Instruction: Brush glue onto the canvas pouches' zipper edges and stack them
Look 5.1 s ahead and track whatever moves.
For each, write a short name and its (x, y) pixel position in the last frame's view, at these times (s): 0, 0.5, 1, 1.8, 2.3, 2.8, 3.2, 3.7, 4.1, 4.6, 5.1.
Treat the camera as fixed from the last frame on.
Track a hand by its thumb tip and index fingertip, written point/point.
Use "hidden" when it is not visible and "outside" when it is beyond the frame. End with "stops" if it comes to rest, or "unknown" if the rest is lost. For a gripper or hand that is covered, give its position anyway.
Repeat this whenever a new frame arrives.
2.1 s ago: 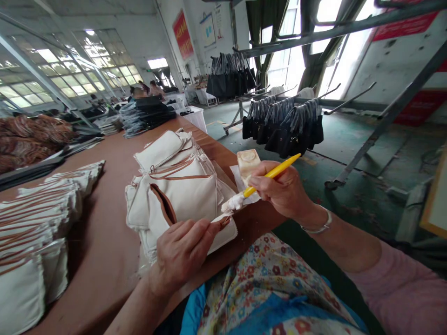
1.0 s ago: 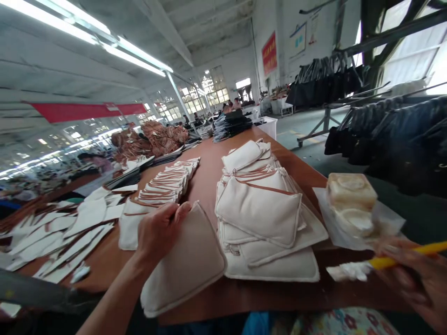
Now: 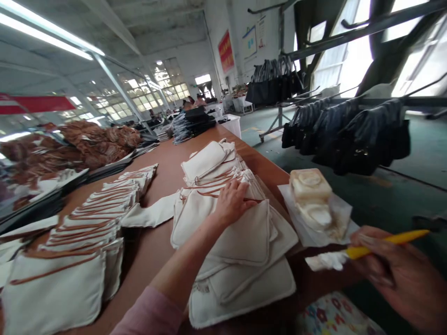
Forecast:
yellow-handled glue brush: (367, 248) (428, 258) (441, 264) outside outside outside (358, 208) (370, 226) (392, 263) (377, 288) (380, 286)
cream canvas pouch with brown zipper: (223, 228) (245, 261) (268, 324) (277, 309) (282, 321) (222, 283) (200, 269) (212, 270) (258, 314) outside outside
left hand: (256, 203)/(249, 188) (278, 219)/(273, 221) (312, 273)/(302, 264) outside/(340, 327) outside/(328, 321) unknown
right hand: (364, 238)/(376, 259) (425, 245)/(437, 268) (410, 258)/(417, 278) outside outside (440, 214)/(437, 224) (346, 206)/(343, 211) (368, 225)/(364, 229) (373, 250)/(375, 266) (356, 280)/(364, 295) (368, 262)/(376, 274)

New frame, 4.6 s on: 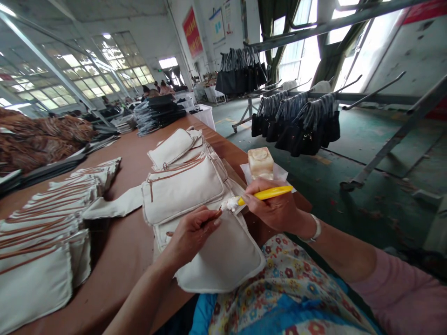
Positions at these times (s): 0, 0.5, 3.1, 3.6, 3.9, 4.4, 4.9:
yellow-handled glue brush: (257, 196) (261, 197) hidden hidden hidden (265, 196) (281, 169)
cream canvas pouch with brown zipper: (220, 251) (225, 265) (128, 210) (120, 213) (122, 208) (126, 198) (126, 198)
cream canvas pouch with brown zipper: (183, 189) (183, 189) (183, 189) (183, 189) (183, 189) (189, 191) (208, 212)
left hand: (221, 222)/(224, 224) (225, 238)/(230, 234) (112, 199)/(109, 195) (140, 212)/(142, 202) unknown
right hand: (248, 196)/(251, 202) (256, 186)/(261, 192) unknown

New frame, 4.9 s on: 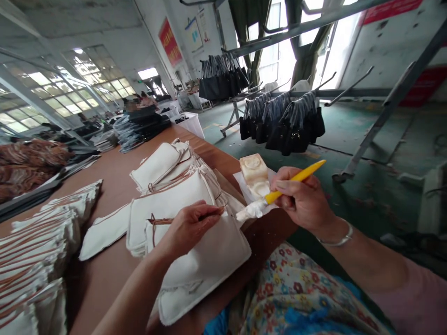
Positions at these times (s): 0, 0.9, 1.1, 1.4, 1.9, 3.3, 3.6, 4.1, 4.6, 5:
yellow-handled glue brush: (281, 191) (278, 217) (284, 224) (278, 227) (331, 198) (286, 223) stops
cream canvas pouch with brown zipper: (203, 247) (234, 300) (233, 302) (234, 306) (161, 293) (206, 283) (207, 290) (207, 287) stops
left hand: (219, 217)/(223, 215) (250, 274)/(245, 276) (249, 278)/(245, 280) (250, 278)/(245, 277) (134, 231)/(157, 241) (202, 248)/(206, 248) (209, 258)/(210, 262) (216, 249)/(216, 234) (222, 249)/(223, 236) (219, 243)/(211, 245)
right hand: (275, 183)/(280, 193) (274, 209)/(282, 219) (280, 211)/(288, 218) (278, 212)/(286, 219) (331, 188)/(340, 199) (286, 214)/(293, 225) stops

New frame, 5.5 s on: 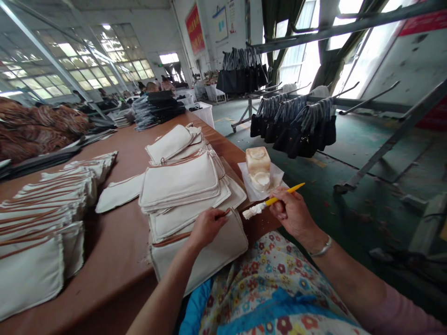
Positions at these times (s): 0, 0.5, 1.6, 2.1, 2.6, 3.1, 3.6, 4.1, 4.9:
yellow-handled glue brush: (274, 199) (261, 195) (266, 194) (262, 194) (259, 194) (277, 196) (284, 174) (288, 179) (296, 183)
cream canvas pouch with brown zipper: (203, 249) (213, 253) (220, 256) (127, 224) (116, 199) stops
cream canvas pouch with brown zipper: (179, 181) (179, 181) (179, 181) (179, 181) (179, 181) (183, 178) (203, 195) (225, 240) (229, 248)
left hand: (227, 218)/(227, 219) (231, 225)/(232, 227) (218, 242)/(211, 242) (61, 201)/(66, 206) (148, 156)/(147, 153) (201, 160)/(198, 162) (219, 182)/(221, 184) (230, 209)/(232, 211) (234, 230)/(230, 229)
right hand: (273, 193)/(277, 200) (254, 194)/(256, 202) (262, 190)/(270, 199) unknown

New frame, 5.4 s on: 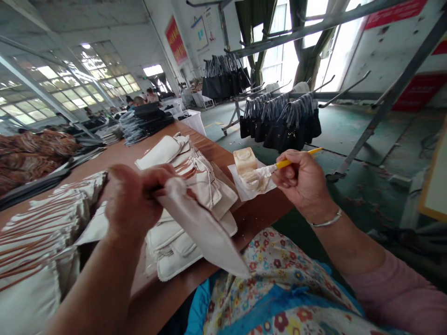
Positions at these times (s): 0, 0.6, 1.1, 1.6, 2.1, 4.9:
yellow-handled glue brush: (288, 162) (262, 169) (267, 180) (263, 177) (251, 190) (252, 179)
cream canvas pouch with brown zipper: (203, 228) (199, 247) (207, 251) (212, 250) (218, 259) (105, 230)
cream canvas pouch with brown zipper: (196, 184) (196, 184) (196, 184) (196, 184) (196, 184) (174, 196)
left hand: (126, 163)/(176, 198) (202, 215)/(202, 214) (215, 211)/(217, 212) (216, 213)/(219, 212) (220, 220)/(224, 219) (172, 180)/(174, 178)
right hand: (287, 156)/(288, 164) (257, 169)/(258, 173) (262, 179)/(262, 181) (259, 175)/(261, 181) (240, 191)/(242, 197) (251, 176)/(255, 183)

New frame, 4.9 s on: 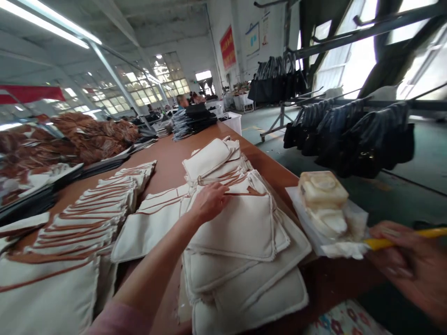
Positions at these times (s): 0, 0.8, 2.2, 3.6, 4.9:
yellow-handled glue brush: (384, 242) outside outside outside (431, 281)
cream canvas pouch with brown zipper: (234, 223) (259, 262) (275, 291) outside outside
left hand: (228, 195)/(228, 191) (266, 226)/(258, 224) (295, 242)/(283, 241) (356, 333)/(346, 332) (283, 261)/(277, 252)
right hand: (384, 235)/(396, 254) outside outside outside (426, 270)/(435, 284)

